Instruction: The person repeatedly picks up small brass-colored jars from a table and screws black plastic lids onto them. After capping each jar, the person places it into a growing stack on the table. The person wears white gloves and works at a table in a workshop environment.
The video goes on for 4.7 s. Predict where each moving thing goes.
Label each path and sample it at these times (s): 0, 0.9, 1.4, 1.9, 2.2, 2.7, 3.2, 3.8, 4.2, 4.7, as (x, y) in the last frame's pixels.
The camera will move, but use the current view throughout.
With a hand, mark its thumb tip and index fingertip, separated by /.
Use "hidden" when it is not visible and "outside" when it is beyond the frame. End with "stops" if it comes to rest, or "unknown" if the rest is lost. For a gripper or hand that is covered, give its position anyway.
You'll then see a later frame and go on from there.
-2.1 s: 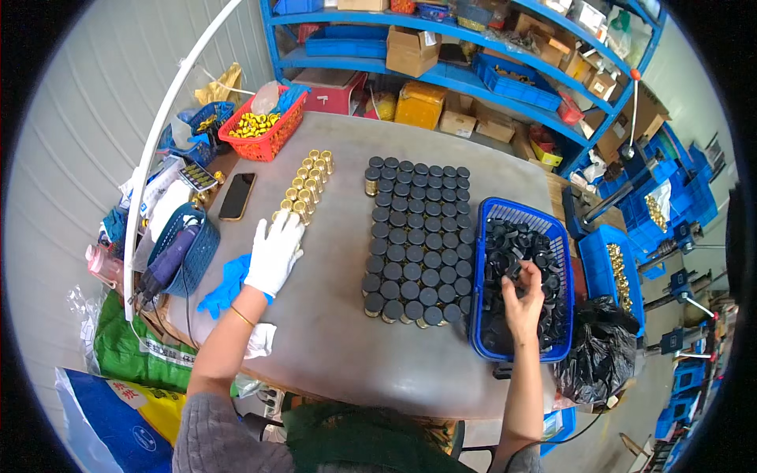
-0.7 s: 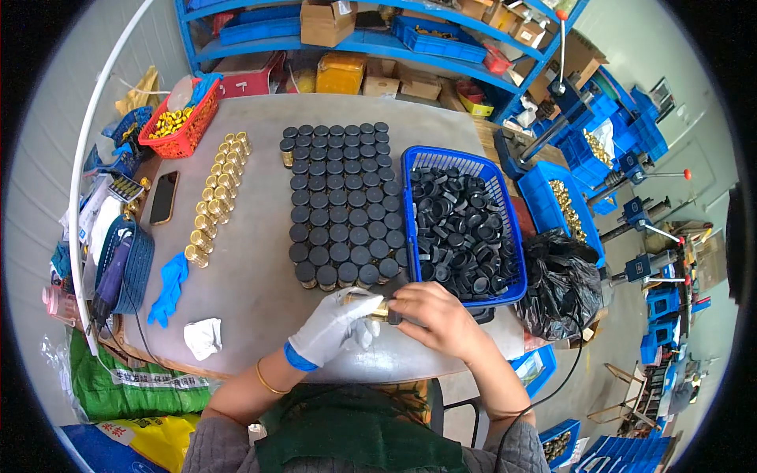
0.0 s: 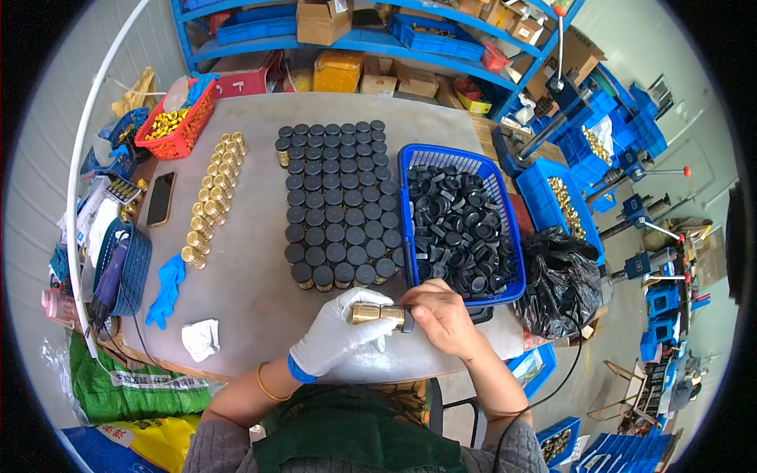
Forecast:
brass cylindrical jar: (374, 313) (393, 312) (380, 313) (380, 301) (375, 301) (371, 305) (372, 300) (273, 172) stops
black plastic lid: (407, 319) (410, 307) (395, 303) (355, 300) (350, 301) (346, 301) (347, 297) (269, 163) (278, 158) (278, 158)
black plastic lid: hidden hidden hidden hidden hidden hidden hidden hidden (448, 228) (427, 236)
left hand: (389, 323)/(388, 309) (397, 317)/(400, 304) (391, 322)/(385, 276) (386, 306)/(383, 291) (384, 309)/(380, 291) (381, 307)/(377, 292) (385, 312)/(380, 289) (277, 174)/(260, 144) (258, 189)/(238, 157) (215, 230)/(219, 210)
right hand: (399, 332)/(407, 308) (412, 322)/(409, 302) (454, 263)/(464, 251) (409, 316)/(405, 281) (405, 323)/(400, 287) (401, 326)/(395, 296) (400, 304)/(409, 299) (435, 238)/(439, 232) (438, 232)/(447, 216) (418, 245)/(434, 224)

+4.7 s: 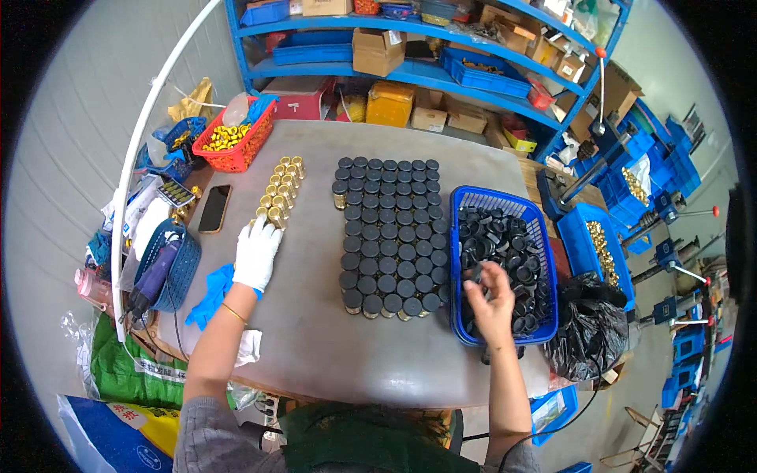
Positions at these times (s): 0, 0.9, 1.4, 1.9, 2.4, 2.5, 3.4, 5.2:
brass cylindrical jar: (261, 215) (403, 332) (410, 335) (417, 336) (414, 336) (417, 337) (429, 347) (424, 335)
black plastic lid: (474, 277) (431, 338) (437, 342) (445, 339) (441, 344) (445, 343) (455, 354) (400, 331)
left hand: (272, 246)/(278, 228) (416, 334)/(415, 330) (422, 338)/(422, 333) (426, 344)/(427, 328) (427, 341)/(427, 335) (428, 345)/(427, 332) (437, 356)/(439, 338) (434, 349)/(428, 329)
right hand: (466, 284)/(482, 265) (427, 356)/(432, 325) (433, 359)/(438, 328) (440, 357)/(441, 323) (436, 358)/(445, 330) (440, 357)/(447, 329) (441, 363)/(449, 346) (446, 346)/(451, 334)

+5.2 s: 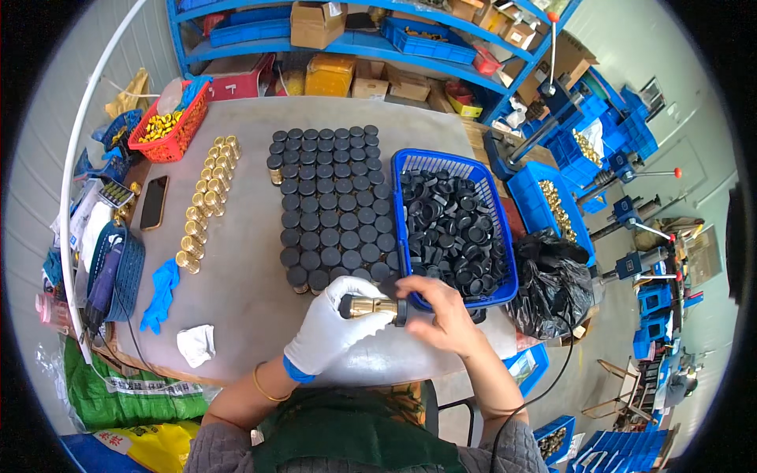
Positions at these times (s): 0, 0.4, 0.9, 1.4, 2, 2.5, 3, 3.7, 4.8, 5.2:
brass cylindrical jar: (373, 307) (304, 230) (271, 187) stops
black plastic lid: (345, 306) (283, 237) (271, 175) stops
black plastic lid: (401, 312) (329, 228) hidden hidden hidden hidden hidden hidden hidden hidden
brass cylindrical jar: hidden hidden hidden hidden (358, 298) (361, 308) (375, 316) (364, 301) (361, 302) (363, 310)
black plastic lid: hidden hidden hidden (451, 235) (388, 302) (390, 310) (402, 316) (342, 287) (335, 300) (338, 304)
black plastic lid: hidden hidden hidden hidden hidden hidden hidden (414, 286) (389, 305) (391, 314)
left hand: (387, 321)/(377, 300) (319, 246)/(299, 207) (269, 187)/(260, 158) (227, 220)/(217, 192) (362, 296)/(360, 290) (375, 316)/(371, 299) (387, 330)/(383, 303) (373, 299)/(365, 269) (372, 306)/(364, 289) (373, 311)/(365, 293)
right hand: (400, 317)/(404, 303) (437, 255)/(430, 246) (446, 250)/(446, 237) (445, 249)/(454, 226) (385, 321)/(381, 286) (389, 317)/(389, 307) (408, 296)/(406, 315) (407, 301)/(414, 271) (380, 331)/(391, 298) (387, 332)/(392, 306)

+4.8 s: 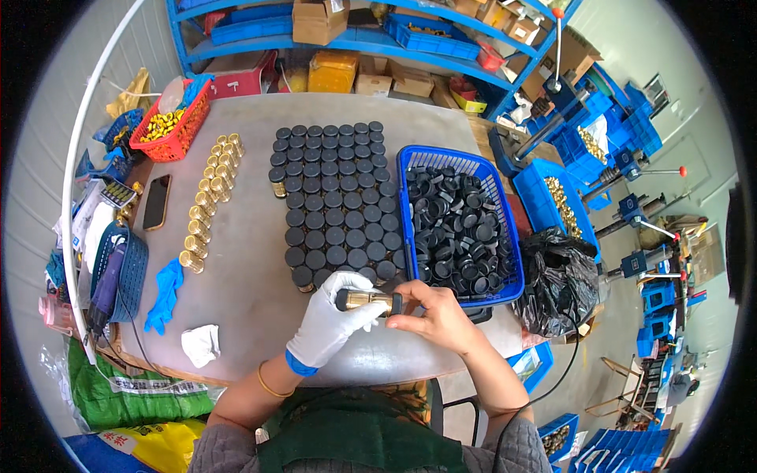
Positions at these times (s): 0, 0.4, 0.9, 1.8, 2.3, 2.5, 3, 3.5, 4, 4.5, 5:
brass cylindrical jar: (368, 302) (370, 309) (345, 287) (279, 205) stops
black plastic lid: (342, 299) (345, 304) (318, 294) (276, 190) stops
black plastic lid: (396, 304) (398, 314) (371, 277) hidden hidden hidden hidden hidden hidden hidden hidden
brass cylindrical jar: hidden hidden hidden hidden (355, 285) (372, 301) (372, 306) (380, 305) (389, 314) (394, 317) (388, 299)
black plastic lid: hidden hidden hidden (450, 248) (378, 295) (401, 302) (400, 308) (409, 307) (417, 320) (419, 314) (359, 291)
left hand: (379, 305)/(370, 288) (380, 311)/(372, 292) (350, 295)/(348, 271) (235, 203)/(218, 172) (337, 265)/(334, 266) (372, 298)/(371, 290) (388, 310)/(386, 299) (393, 310)/(392, 300) (403, 321)/(402, 306) (407, 335)/(403, 299) (394, 299)/(388, 285)
right hand: (387, 330)/(398, 296) (393, 332)/(399, 305) (409, 272)/(408, 284) (442, 260)/(454, 238) (379, 314)/(379, 279) (392, 325)/(394, 284) (398, 333)/(401, 301) (405, 332)/(407, 297) (412, 335)/(418, 307) (432, 278)/(431, 276) (411, 298)/(408, 274)

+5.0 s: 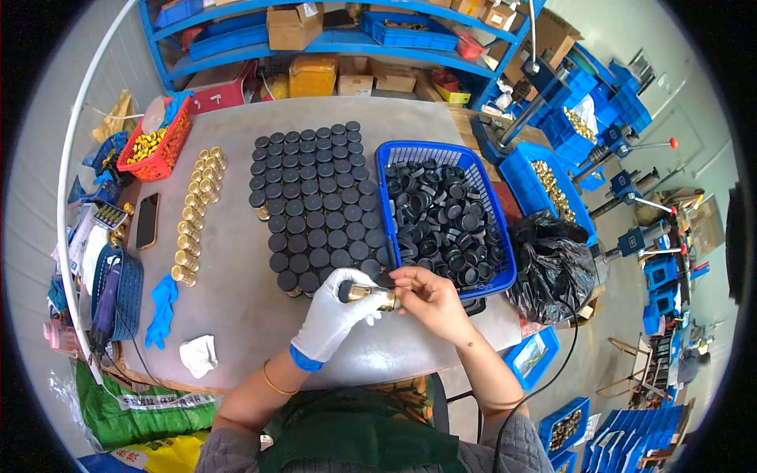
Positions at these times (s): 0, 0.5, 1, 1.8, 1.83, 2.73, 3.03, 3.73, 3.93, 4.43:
brass cylindrical jar: (374, 297) (366, 297) (362, 301) (377, 312) (373, 308) (265, 228) stops
black plastic lid: (345, 291) (340, 297) (337, 299) hidden hidden (260, 214) stops
black plastic lid: (402, 296) (393, 300) (388, 304) (389, 310) (383, 305) hidden hidden hidden hidden hidden
brass cylindrical jar: hidden hidden hidden hidden hidden hidden hidden (356, 299) (361, 305) (383, 319)
black plastic lid: hidden hidden hidden hidden hidden (454, 239) (450, 238) (386, 303) (392, 306) (412, 321)
left hand: (379, 297)/(372, 283) (376, 303)/(365, 289) (371, 303)/(363, 291) (364, 334)/(365, 324) (360, 326)/(359, 314) (228, 196)/(202, 163) (225, 199)/(216, 182) (370, 305)/(368, 295) (376, 314)/(372, 296) (395, 330)/(391, 307)
right hand: (398, 295)/(393, 271) (391, 320)/(393, 285) (385, 324)/(389, 294) (380, 279)/(378, 319) (380, 274)/(378, 307) (445, 250)/(458, 230) (438, 251)/(453, 230) (389, 318)/(386, 287) (391, 317)/(389, 298) (406, 308)/(409, 322)

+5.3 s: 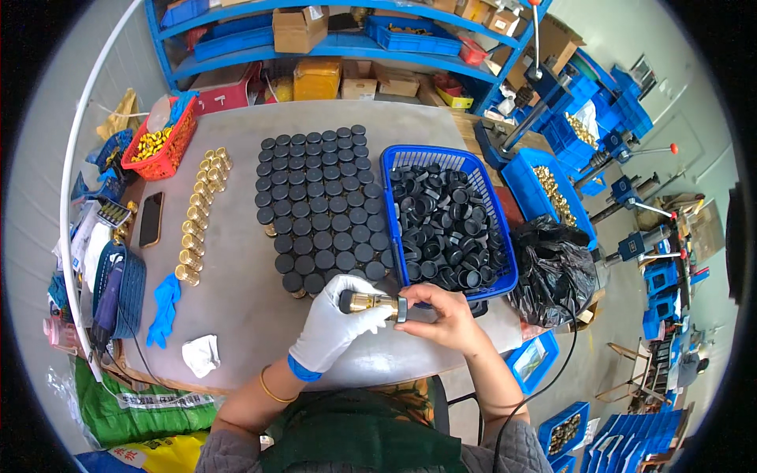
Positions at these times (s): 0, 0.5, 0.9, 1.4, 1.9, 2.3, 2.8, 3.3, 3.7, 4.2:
brass cylindrical jar: (374, 304) (369, 306) (373, 307) (258, 242) (269, 246) stops
black plastic lid: (347, 302) (344, 299) (345, 306) (245, 237) (264, 233) stops
brass cylindrical jar: hidden hidden hidden hidden hidden hidden (359, 298) (371, 308) (373, 309) (379, 312)
black plastic lid: hidden hidden hidden hidden (466, 261) (427, 261) (390, 303) (400, 311) (401, 314) (408, 316)
left hand: (384, 308)/(373, 294) (384, 314)/(372, 294) (386, 321)/(375, 295) (264, 245)/(239, 211) (241, 197)/(222, 167) (225, 187)/(216, 172) (357, 293)/(356, 285) (384, 312)/(381, 300) (387, 316)/(385, 303) (393, 322)/(389, 303)
right hand: (399, 329)/(404, 299) (394, 325)/(402, 301) (401, 308)/(404, 303) (454, 258)/(461, 245) (455, 263)/(464, 255) (419, 278)/(432, 249) (386, 325)/(383, 285) (396, 325)/(395, 299) (398, 325)/(404, 308) (408, 315)/(410, 312)

